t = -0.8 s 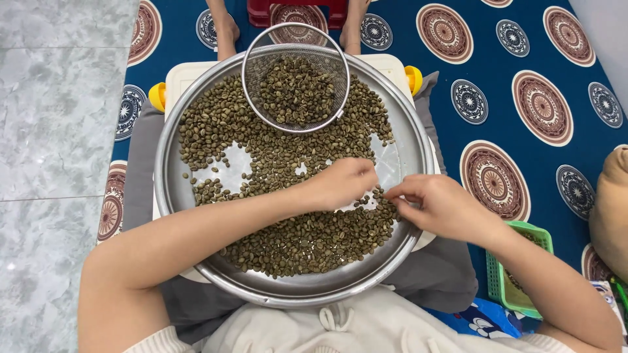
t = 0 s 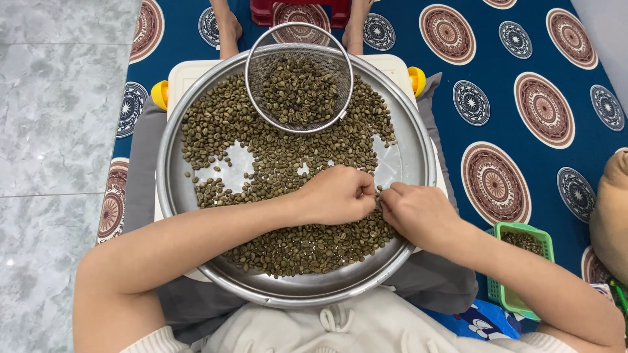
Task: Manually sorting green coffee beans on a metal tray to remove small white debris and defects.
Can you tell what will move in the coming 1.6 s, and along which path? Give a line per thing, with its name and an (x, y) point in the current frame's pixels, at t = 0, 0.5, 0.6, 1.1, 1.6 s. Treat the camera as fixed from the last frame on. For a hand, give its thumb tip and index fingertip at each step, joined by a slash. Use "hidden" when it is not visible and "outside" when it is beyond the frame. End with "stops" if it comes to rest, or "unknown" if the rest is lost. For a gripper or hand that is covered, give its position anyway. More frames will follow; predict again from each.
left hand: (363, 199)/(360, 212) (375, 219)/(376, 217) (375, 213)/(374, 210) (383, 211)/(382, 210) (378, 197)/(375, 210)
right hand: (385, 205)/(390, 200) (422, 162)/(415, 165) (425, 161)/(418, 159) (423, 175)/(413, 177) (433, 189)/(436, 200)

